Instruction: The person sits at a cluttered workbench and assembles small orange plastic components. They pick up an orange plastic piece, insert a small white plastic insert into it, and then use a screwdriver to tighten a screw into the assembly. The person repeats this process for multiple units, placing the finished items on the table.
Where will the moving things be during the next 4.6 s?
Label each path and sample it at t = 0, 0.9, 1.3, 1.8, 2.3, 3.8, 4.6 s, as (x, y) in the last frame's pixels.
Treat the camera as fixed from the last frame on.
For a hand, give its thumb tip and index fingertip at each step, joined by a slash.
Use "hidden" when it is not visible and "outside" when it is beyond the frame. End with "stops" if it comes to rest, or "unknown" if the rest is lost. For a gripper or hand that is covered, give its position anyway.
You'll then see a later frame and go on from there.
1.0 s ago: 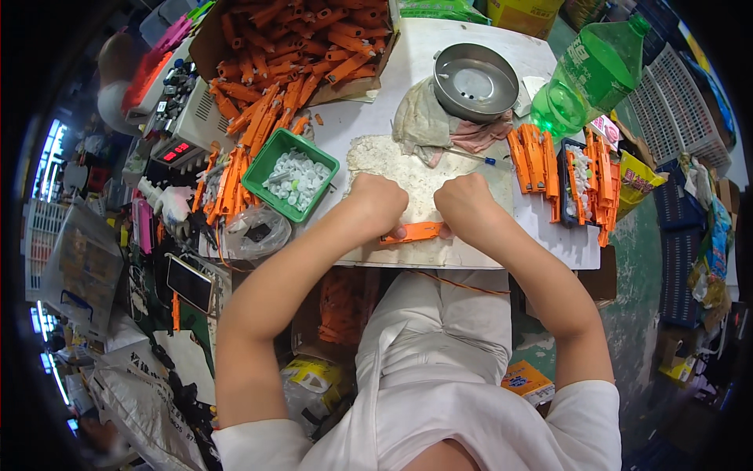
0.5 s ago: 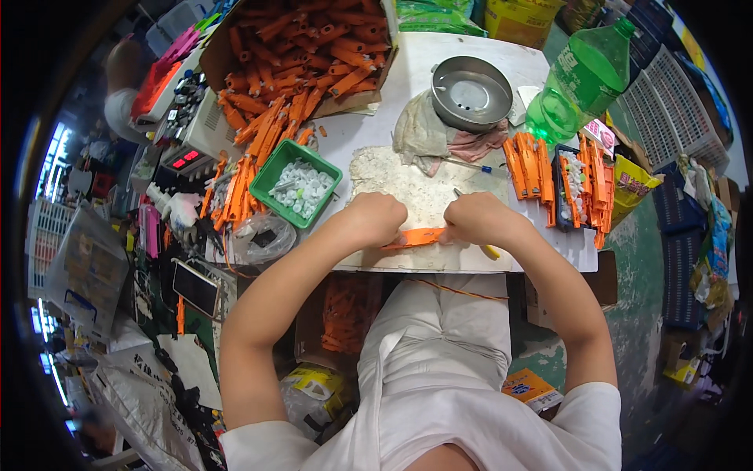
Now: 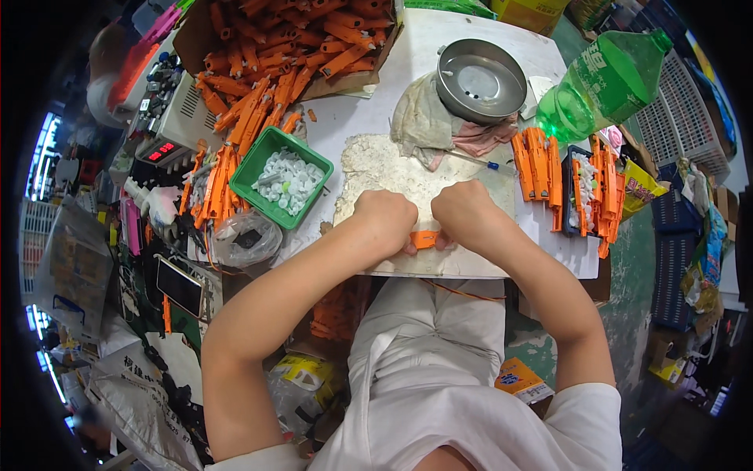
orange plastic lighter housing: (424, 239) (416, 238) (393, 241) (401, 240) (438, 271) (440, 276) (365, 256)
thin red-yellow cable with plug: (459, 293) (459, 293) (459, 293) (459, 293) hidden (469, 279) (460, 279)
left hand: (410, 257)/(387, 232) (388, 248)/(357, 244) (374, 237)/(362, 238) (387, 243)/(366, 233) (416, 279)/(416, 262) (426, 290)/(451, 292) (375, 250)/(370, 236)
right hand: (444, 246)/(450, 226) (454, 245)/(467, 225) (406, 253)/(411, 233) (412, 251)/(416, 226) (453, 284)/(458, 255) (505, 260)/(511, 261) (536, 265)/(525, 264)

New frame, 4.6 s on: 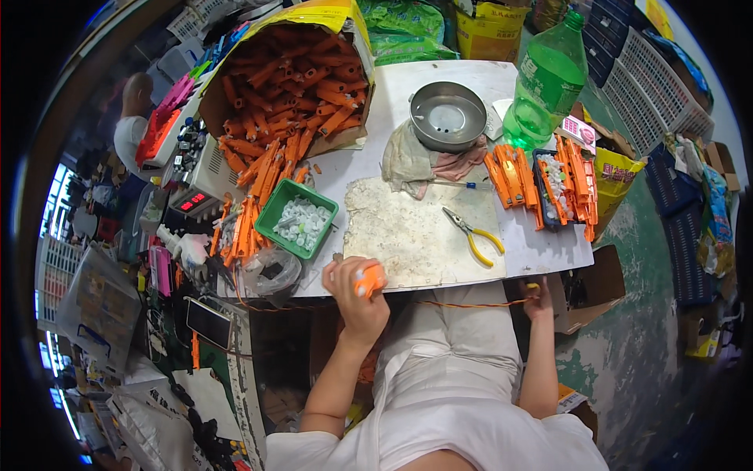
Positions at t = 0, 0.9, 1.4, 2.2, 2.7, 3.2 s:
orange plastic lighter housing: (369, 280) (410, 257) (417, 245) (465, 166) stops
thin red-yellow cable with plug: (473, 306) (451, 296) (461, 295) (474, 295) stops
left hand: (379, 275)/(371, 262) (426, 276)/(428, 259) (426, 261)/(424, 247) (405, 248)/(405, 242) stops
right hand: (541, 277)/(531, 278) (425, 303)/(446, 281) (429, 279)/(445, 271) (460, 191)/(478, 200) stops

